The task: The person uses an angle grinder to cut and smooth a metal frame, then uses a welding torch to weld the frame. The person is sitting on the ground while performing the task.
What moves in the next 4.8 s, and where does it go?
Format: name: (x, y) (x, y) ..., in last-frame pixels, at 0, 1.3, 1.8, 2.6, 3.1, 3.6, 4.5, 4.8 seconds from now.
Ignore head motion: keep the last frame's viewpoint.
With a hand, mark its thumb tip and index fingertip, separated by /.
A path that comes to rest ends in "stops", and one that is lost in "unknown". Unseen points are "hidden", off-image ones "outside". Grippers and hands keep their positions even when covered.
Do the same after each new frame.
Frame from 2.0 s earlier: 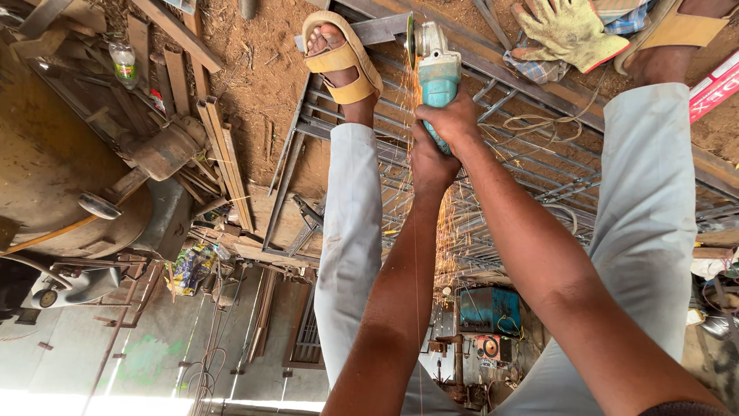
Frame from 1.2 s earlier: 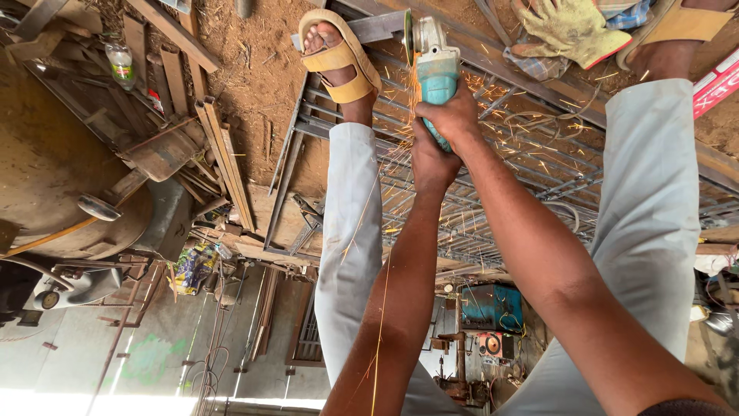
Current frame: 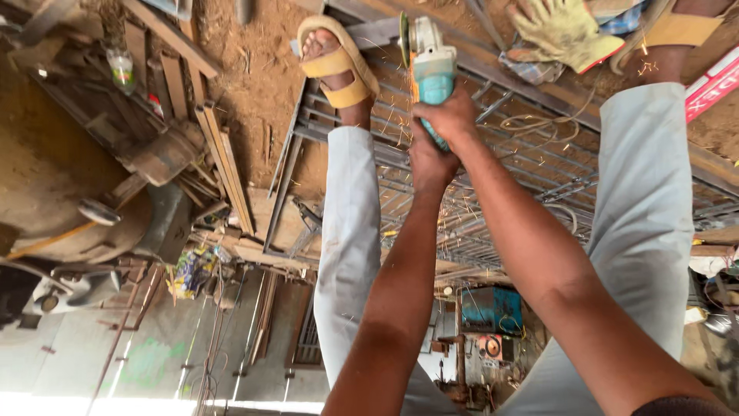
teal angle grinder: (433, 75) (436, 81) (435, 79) (433, 68) (434, 69) (433, 60) (436, 87) (433, 88)
right hand: (415, 106)/(438, 82) (416, 109)/(439, 84) (417, 107)/(439, 81) (411, 96)/(435, 69) (413, 97)/(436, 70) (414, 93)/(435, 67) (419, 118)/(439, 94) (417, 121)/(438, 95)

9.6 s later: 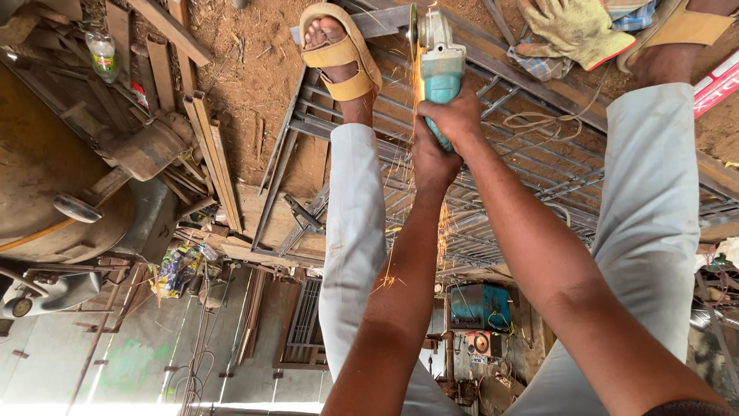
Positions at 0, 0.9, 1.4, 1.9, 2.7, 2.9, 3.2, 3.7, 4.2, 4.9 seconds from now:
right hand: (422, 105)/(440, 81) (417, 92)/(437, 64) (416, 93)/(435, 66) (416, 98)/(439, 71) (417, 94)/(437, 67) (418, 102)/(439, 75) (416, 103)/(436, 77) (416, 104)/(436, 78) (418, 109)/(438, 87) (418, 109)/(440, 84)

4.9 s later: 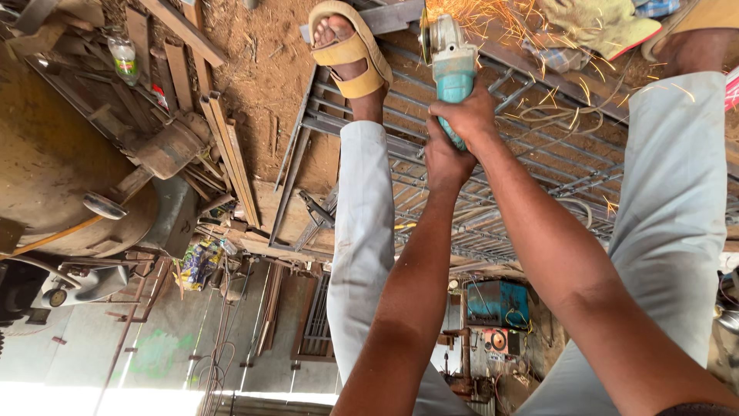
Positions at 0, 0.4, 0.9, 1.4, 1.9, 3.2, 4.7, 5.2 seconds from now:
teal angle grinder: (453, 75) (453, 73) (450, 62) (450, 48) (449, 62) (452, 70) (451, 40) (452, 52)
left hand: (480, 143)/(435, 113) (481, 141)/(440, 116) (478, 134)/(435, 105) (476, 122)/(432, 91) (477, 133)/(433, 103) (479, 136)/(437, 110) (477, 114)/(438, 90) (478, 125)/(436, 98)
right hand: (432, 105)/(454, 79) (434, 103)/(457, 76) (429, 93)/(452, 66) (427, 79)/(449, 49) (428, 93)/(453, 64) (430, 100)/(452, 74) (426, 70)/(449, 38) (429, 82)/(452, 51)

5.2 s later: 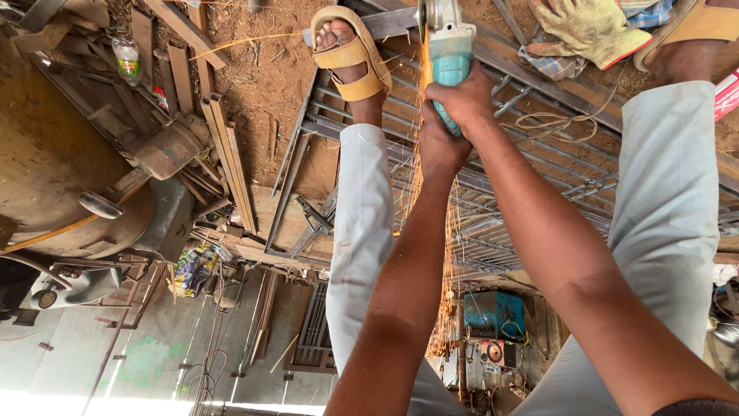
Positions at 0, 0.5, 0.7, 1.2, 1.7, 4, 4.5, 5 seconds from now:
teal angle grinder: (449, 58) (450, 66) (455, 75) (512, 62) (474, 68) hidden hidden hidden
left hand: (475, 129)/(434, 102) (475, 135)/(433, 108) (480, 144)/(438, 115) (529, 152)/(472, 100) (515, 138)/(468, 124) (584, 47)/(553, 11) (540, 82)/(530, 65) (555, 14)/(533, 3)
right hand: (427, 87)/(450, 57) (425, 94)/(446, 70) (430, 100)/(452, 72) (494, 84)/(490, 62) (452, 89)/(454, 74) unknown

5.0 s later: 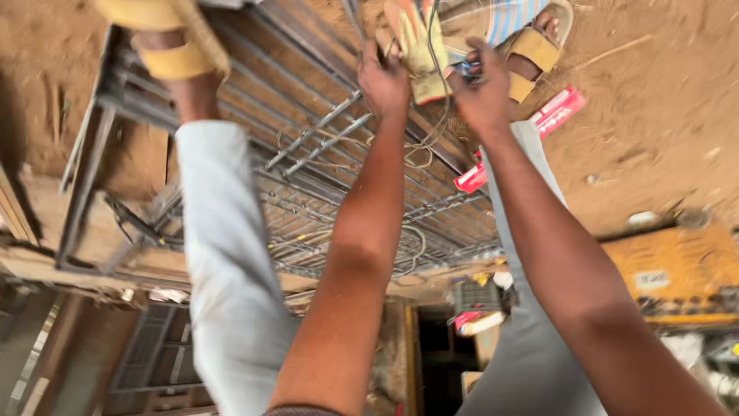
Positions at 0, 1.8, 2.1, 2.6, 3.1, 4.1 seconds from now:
yellow work glove: (423, 52) hidden (6, 238) outside outside (138, 395)
short flat steel piece: hidden hidden hidden hidden (116, 381) (134, 335)
left hand: (393, 40)/(375, 24) (166, 149)/(144, 131) (97, 272)/(61, 250) outside outside (136, 399)/(141, 390)

